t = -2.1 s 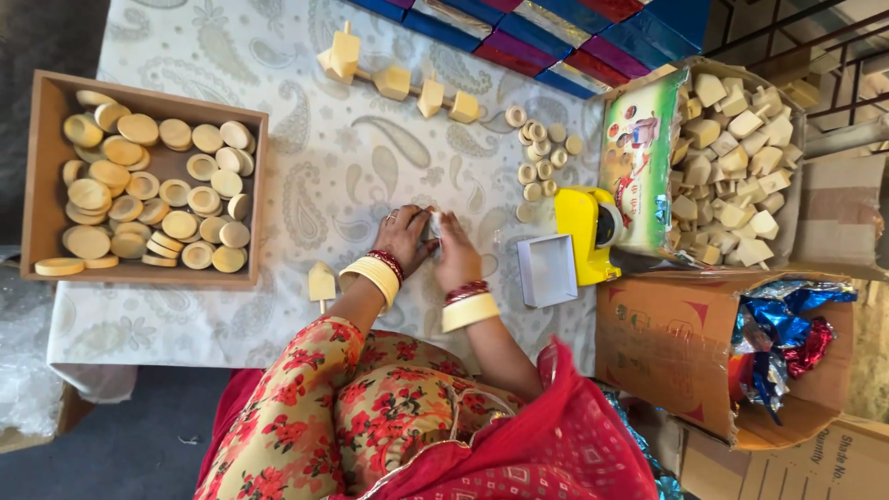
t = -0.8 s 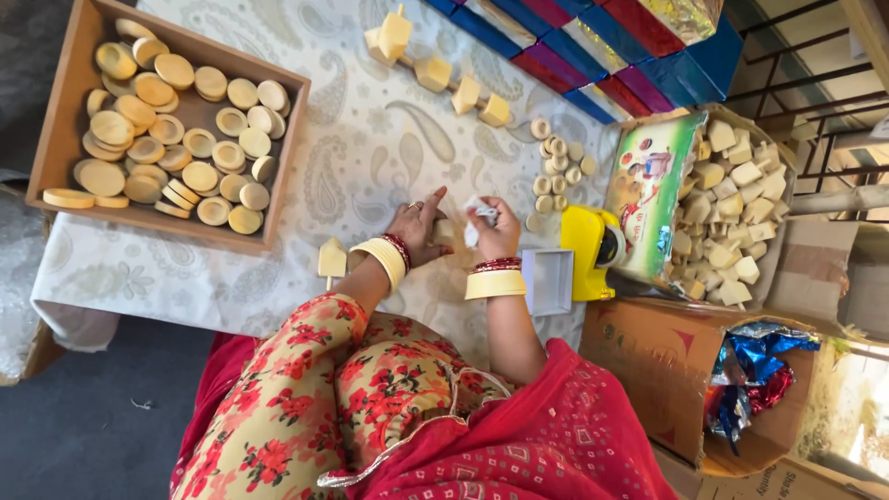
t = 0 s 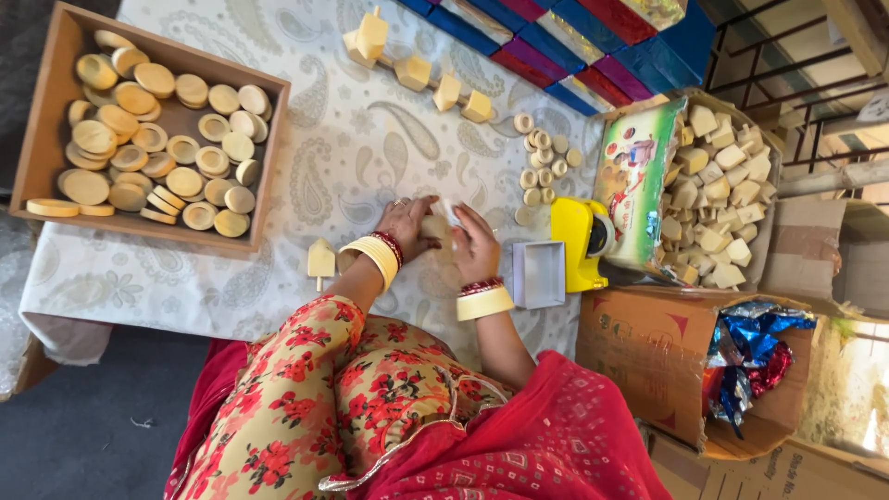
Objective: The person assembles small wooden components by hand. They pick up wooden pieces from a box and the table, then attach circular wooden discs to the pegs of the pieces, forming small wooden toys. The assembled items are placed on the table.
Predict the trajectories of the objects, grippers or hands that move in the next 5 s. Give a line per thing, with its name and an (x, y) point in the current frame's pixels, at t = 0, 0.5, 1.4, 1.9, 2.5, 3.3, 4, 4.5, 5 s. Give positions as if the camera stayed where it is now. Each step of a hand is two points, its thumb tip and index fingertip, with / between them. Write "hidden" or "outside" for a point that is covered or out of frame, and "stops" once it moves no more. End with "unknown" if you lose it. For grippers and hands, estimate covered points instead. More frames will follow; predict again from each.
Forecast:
wooden dreidel top: (433, 226) (437, 227) (435, 223) (431, 218) (435, 222) (431, 169) (435, 68) stops
small white sandpaper piece: (447, 211) (453, 238) (455, 228) (459, 235) (465, 238) (473, 242) (463, 247) stops
left hand: (439, 246)/(435, 195) (436, 243)/(432, 210) (435, 236)/(430, 204) (429, 232)/(431, 205) (433, 235)/(433, 208) (428, 181)/(425, 153) (411, 76)/(435, 53) (422, 90)/(442, 34) (308, 275)/(328, 213)
right hand: (456, 227)/(458, 207) (467, 241)/(456, 230) (458, 237)/(454, 217) (465, 240)/(461, 237) (447, 234)/(447, 203) (476, 253)/(483, 228) (465, 258)/(475, 233) stops

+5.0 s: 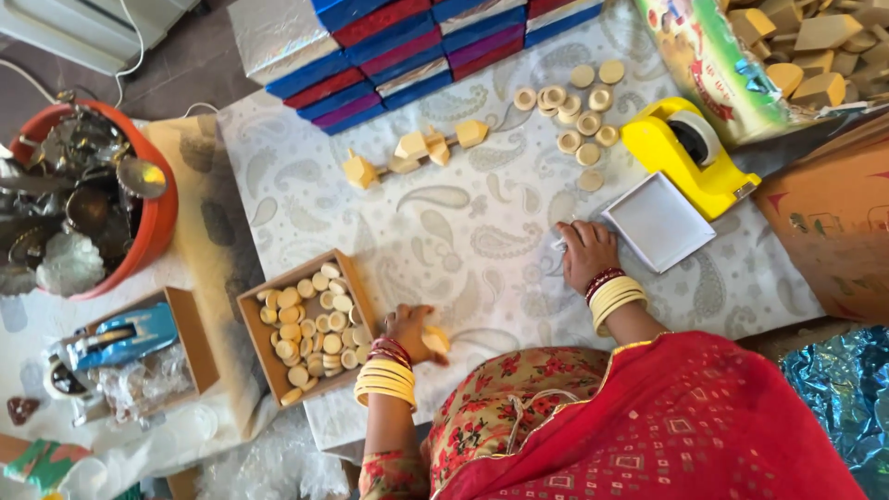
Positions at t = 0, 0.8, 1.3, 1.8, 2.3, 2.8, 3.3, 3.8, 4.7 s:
wooden dreidel top: (435, 340) (506, 237) (504, 241) (503, 246) (500, 244) (491, 235) (493, 238) (494, 240) hidden
small white sandpaper piece: (558, 244) (567, 234) (546, 230) (525, 226) (550, 251) (494, 256) (493, 229) (531, 215) (501, 238)
left hand: (448, 355)/(435, 299) (522, 261)/(486, 214) (519, 264)/(498, 225) (526, 267)/(494, 228) (522, 269)/(492, 227) (509, 255)/(481, 224) (517, 260)/(486, 227) (520, 259)/(488, 233) (517, 269)/(459, 223)
right hand: (568, 253)/(560, 226) (573, 235)/(572, 224) (514, 258)/(497, 234) (528, 228)/(517, 214) (547, 255)/(540, 241) (501, 258)/(483, 246) (496, 233)/(485, 217) (524, 218)/(517, 201) (502, 240)/(491, 226)

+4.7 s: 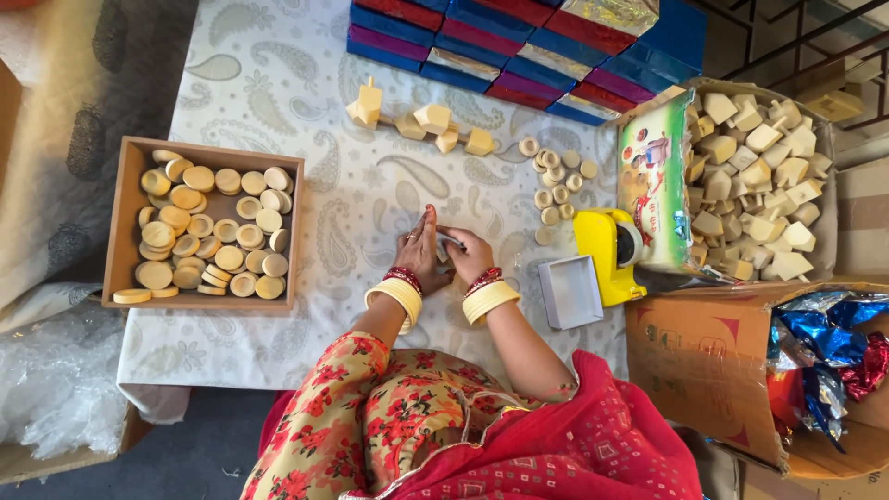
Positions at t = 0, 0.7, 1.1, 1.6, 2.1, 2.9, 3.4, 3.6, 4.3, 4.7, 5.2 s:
wooden dreidel top: hidden (450, 257) (453, 273) (448, 270) (453, 269) (449, 232) (454, 251) (452, 239) (530, 135) stops
small white sandpaper piece: (446, 242) (460, 273) (461, 293) (471, 284) (474, 289) (478, 275) (468, 255) (498, 268) (489, 269) stops
left hand: (450, 274)/(426, 207) (440, 267)/(451, 237) (446, 281)/(461, 256) (448, 277)/(455, 248) (438, 250)/(449, 253) (442, 232)/(447, 211) (452, 266)/(458, 234) (444, 251)/(445, 222) (466, 130)/(497, 121) (476, 129)/(486, 138) (476, 127)/(487, 135)
right hand: (447, 243)/(443, 227) (457, 275)/(463, 261) (460, 280)/(464, 268) (460, 285)/(462, 277) (469, 280)/(472, 274) (475, 269)/(478, 261) (474, 251)/(470, 240) (498, 269)/(499, 261) (486, 285)/(488, 270) stops

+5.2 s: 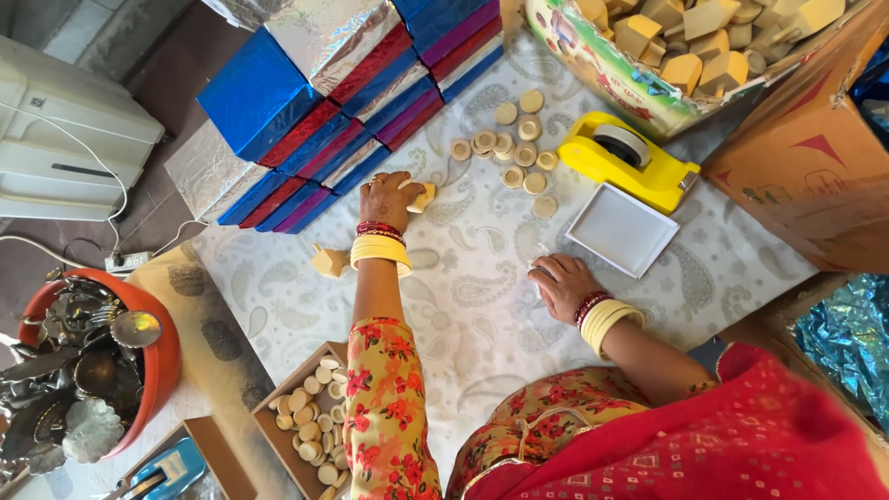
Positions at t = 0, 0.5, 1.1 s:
left hand: (407, 197)/(423, 189) (390, 212)/(398, 165) (506, 316)/(505, 312)

